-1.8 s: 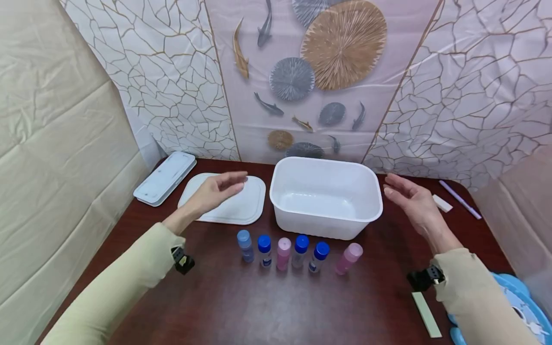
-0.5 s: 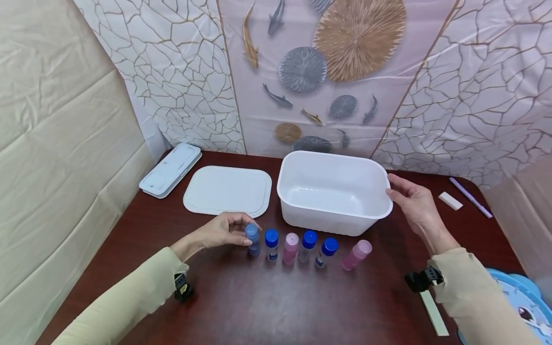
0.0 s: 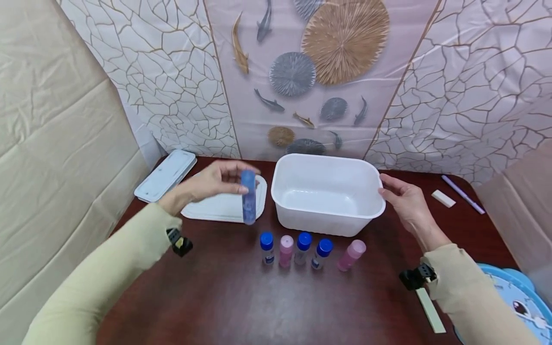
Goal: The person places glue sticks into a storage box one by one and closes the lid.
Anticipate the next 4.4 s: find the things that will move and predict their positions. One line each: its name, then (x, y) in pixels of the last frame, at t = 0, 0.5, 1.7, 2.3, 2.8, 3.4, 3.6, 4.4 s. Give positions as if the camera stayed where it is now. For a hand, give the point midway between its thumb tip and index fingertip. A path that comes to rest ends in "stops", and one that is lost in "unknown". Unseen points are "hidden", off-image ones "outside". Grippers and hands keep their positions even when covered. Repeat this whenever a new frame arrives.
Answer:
light blue glue stick: (248, 196) (320, 154) (351, 188) (351, 188) (357, 185) stops
clear glue stick with dark blue cap: (267, 248) (267, 248) (267, 248) (267, 248) (267, 248) (268, 249) (268, 250) (290, 179)
left hand: (259, 183) (329, 141) (359, 180) (361, 175) (336, 183) (275, 236) (276, 243) (303, 167)

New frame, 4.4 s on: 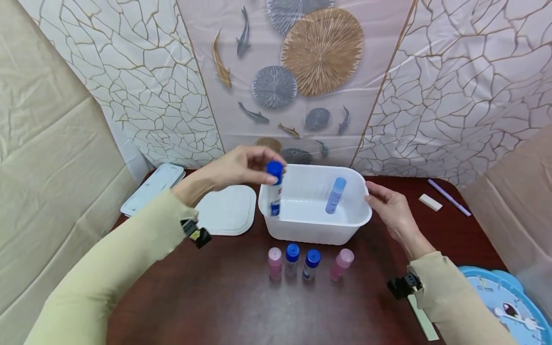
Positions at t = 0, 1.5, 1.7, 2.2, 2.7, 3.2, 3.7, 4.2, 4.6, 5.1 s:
clear glue stick with dark blue cap: (274, 189) (343, 214) stops
pink glue stick: (275, 264) (275, 264) (275, 264) (275, 264) (275, 263) (275, 264) (262, 230) (300, 182) (311, 190) (311, 194)
left hand: (285, 176) (352, 208) (350, 203) (304, 226) (282, 250) (283, 259) (272, 215) (304, 172) (318, 182) (318, 187)

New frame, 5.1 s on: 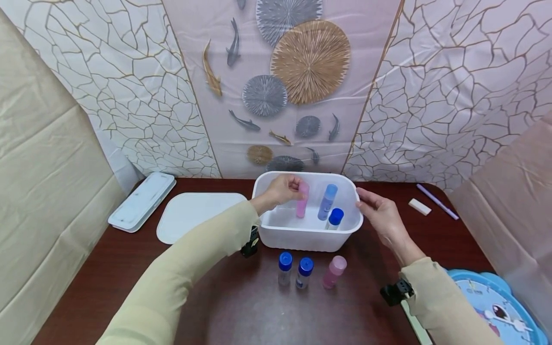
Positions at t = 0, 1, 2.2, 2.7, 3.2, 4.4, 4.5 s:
clear glue stick with dark blue cap: (285, 268) (285, 268) (283, 268) (288, 195) (303, 211) stops
left hand: (309, 193) (305, 189) (292, 258) (293, 181) (311, 205) (309, 211) (308, 218)

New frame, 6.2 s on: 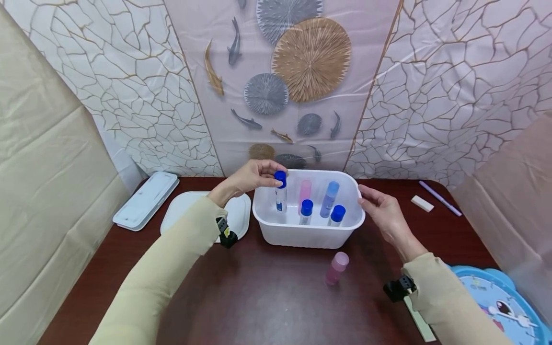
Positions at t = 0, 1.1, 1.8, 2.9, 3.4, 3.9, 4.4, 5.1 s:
pink glue stick: (336, 268) (336, 268) (336, 268) (337, 269) (335, 264) (289, 188) (281, 206) (281, 211)
left hand: (289, 178) (291, 188) (293, 177) (351, 262) (349, 250) (298, 172) (290, 203) (288, 210)

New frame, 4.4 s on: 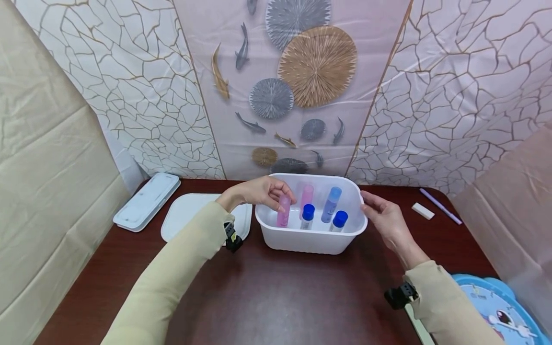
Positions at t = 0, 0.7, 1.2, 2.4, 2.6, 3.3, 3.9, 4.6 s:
left hand: (293, 207) (291, 214) (291, 214) (175, 211) (171, 215) (168, 226) (168, 225) (167, 216)

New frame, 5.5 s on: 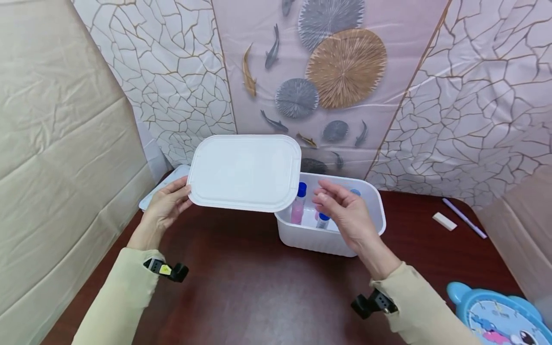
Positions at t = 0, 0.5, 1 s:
white plastic box lid: (245, 172) (261, 180) (297, 169)
left hand: (198, 182) (211, 183) (240, 169)
right hand: (326, 188) (319, 193) (360, 187)

